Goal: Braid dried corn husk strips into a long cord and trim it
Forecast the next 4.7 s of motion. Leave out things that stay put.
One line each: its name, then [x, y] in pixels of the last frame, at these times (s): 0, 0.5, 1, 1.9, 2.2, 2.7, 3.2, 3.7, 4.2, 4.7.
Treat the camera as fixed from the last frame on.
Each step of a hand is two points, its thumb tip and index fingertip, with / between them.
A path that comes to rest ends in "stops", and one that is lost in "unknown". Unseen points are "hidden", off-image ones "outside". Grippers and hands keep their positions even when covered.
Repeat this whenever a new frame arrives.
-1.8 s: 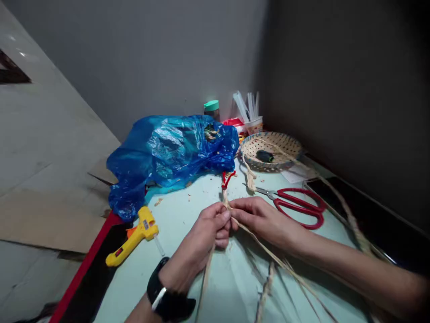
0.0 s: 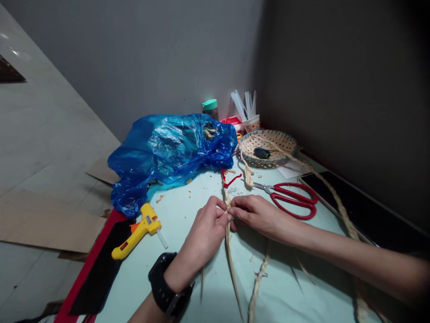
short corn husk braid with loose strands: [228, 207] [232, 207] [231, 206] [230, 216] [229, 213] [230, 213] [230, 213] [232, 214] [231, 211] [231, 217]
left hand: [231, 214]/[231, 213] [234, 225]/[240, 233] [231, 217]/[235, 230] [232, 216]/[235, 234] [235, 215]/[238, 223] [237, 216]/[241, 220] [233, 219]/[230, 219] [238, 236]/[247, 241] [232, 211]/[234, 216] [234, 218]/[228, 240]
right hand: [229, 210]/[235, 224] [236, 208]/[238, 217] [230, 212]/[234, 213] [240, 230]/[238, 237] [244, 252]/[228, 240] [230, 217]/[229, 224] [233, 215]/[239, 238] [235, 218]/[245, 235] [231, 214]/[226, 235] [237, 222]/[246, 236]

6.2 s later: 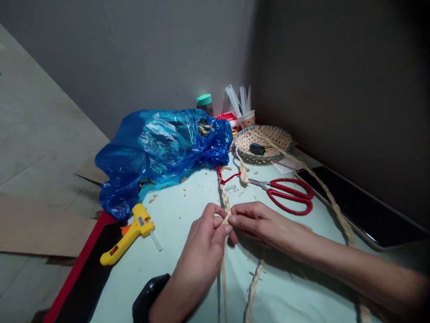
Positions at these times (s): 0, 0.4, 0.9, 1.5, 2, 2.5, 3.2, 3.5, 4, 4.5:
left hand: [230, 222]/[229, 221] [233, 238]/[242, 247] [224, 212]/[227, 208] [232, 218]/[230, 226] [229, 222]/[227, 235] [238, 221]/[238, 225] [225, 224]/[224, 241] [241, 251]/[242, 261] [230, 215]/[236, 228] [234, 222]/[235, 244]
right hand: [229, 221]/[238, 239] [229, 220]/[237, 239] [228, 219]/[227, 237] [234, 221]/[239, 234] [237, 247]/[234, 251] [229, 214]/[232, 228] [229, 224]/[244, 243] [227, 223]/[240, 246] [229, 221]/[232, 242] [239, 226]/[254, 244]

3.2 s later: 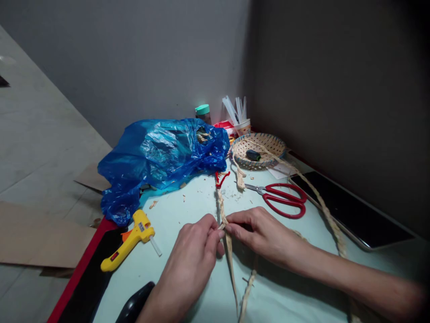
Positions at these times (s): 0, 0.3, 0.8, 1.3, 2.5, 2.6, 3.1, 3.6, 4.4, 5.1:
left hand: [222, 228]/[222, 244] [237, 254]/[239, 264] [227, 219]/[233, 232] [231, 226]/[232, 247] [231, 230]/[228, 222] [226, 229]/[224, 231] [240, 272]/[242, 274] [230, 224]/[234, 233] [229, 234]/[223, 244] [227, 224]/[223, 236]
right hand: [226, 228]/[240, 246] [224, 227]/[236, 249] [225, 225]/[229, 245] [235, 230]/[250, 247] [224, 225]/[237, 247] [222, 226]/[236, 244] [220, 231]/[226, 251] [225, 234]/[229, 248] [229, 241]/[226, 232] [228, 234]/[219, 215]

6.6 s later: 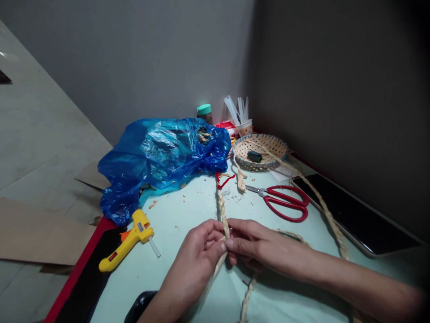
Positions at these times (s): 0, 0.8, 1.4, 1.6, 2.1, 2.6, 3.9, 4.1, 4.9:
short corn husk braid with loose strands: [226, 230] [223, 233] [219, 231] [217, 230] [213, 216] [212, 213] [219, 213] stops
red twist tie: [220, 185] [220, 185] [220, 185] [222, 180] [217, 169] [218, 167] [220, 172] [222, 171] [219, 174]
left hand: [235, 240]/[233, 235] [213, 221]/[216, 229] [227, 190]/[224, 182] [224, 189]/[221, 181] [219, 176]/[216, 173] [217, 174]/[213, 171] [224, 178]/[223, 180] [224, 179]/[224, 180] [223, 181]/[223, 179]
right hand: [225, 242]/[227, 253] [223, 236]/[237, 260] [225, 230]/[228, 247] [236, 209]/[226, 212] [220, 171]/[216, 176] [218, 173]/[215, 177] [224, 166]/[223, 170] [222, 171]/[221, 164] [224, 177]/[222, 176]

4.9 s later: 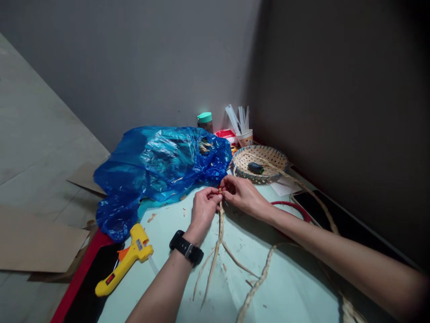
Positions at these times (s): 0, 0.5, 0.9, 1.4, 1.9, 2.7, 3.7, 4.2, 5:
short corn husk braid with loose strands: [221, 231] [219, 230] [214, 233] [213, 240] [221, 229] [243, 224] [227, 224] [226, 217] [222, 216]
red twist tie: [221, 189] [223, 189] [223, 188] [223, 186] [219, 188] [223, 181] [232, 182] [233, 181] [228, 181]
left hand: [225, 197]/[224, 194] [224, 193]/[220, 191] [219, 194]/[225, 196] [217, 199]/[219, 196] [217, 194]/[220, 197] [218, 195]/[223, 194] [223, 186]/[231, 185] [233, 183]/[228, 177] [228, 183]/[226, 183]
right hand: [226, 192]/[223, 191] [225, 193]/[226, 187] [225, 191]/[225, 186] [221, 191]/[224, 185] [221, 191]/[223, 185] [223, 191]/[226, 186] [222, 199]/[224, 205] [235, 170]/[231, 173] [233, 180]/[228, 176]

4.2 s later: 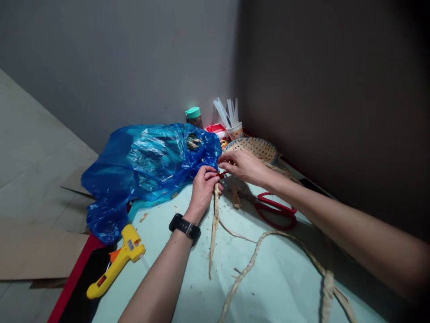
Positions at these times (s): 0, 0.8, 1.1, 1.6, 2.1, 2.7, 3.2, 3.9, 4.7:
short corn husk braid with loose strands: [216, 212] [213, 211] [214, 211] [214, 210] [210, 210] [212, 214] [213, 222] [222, 215] [228, 214]
red twist tie: [222, 175] [218, 176] [219, 178] [220, 178] [214, 177] [215, 179] [214, 179] [213, 177] [207, 171]
left hand: [222, 177]/[217, 172] [218, 178]/[216, 178] [221, 178]/[219, 178] [219, 179]/[220, 175] [215, 180]/[212, 176] [216, 182]/[216, 180] [211, 183]/[216, 183] [212, 185]/[215, 184] [209, 183]/[212, 182]
right hand: [223, 164]/[220, 168] [222, 174]/[217, 171] [224, 176]/[219, 171] [220, 170]/[220, 170] [217, 172]/[221, 171] [219, 178]/[217, 179] [217, 182]/[215, 181] [216, 181]/[215, 178] [214, 180]/[211, 177]

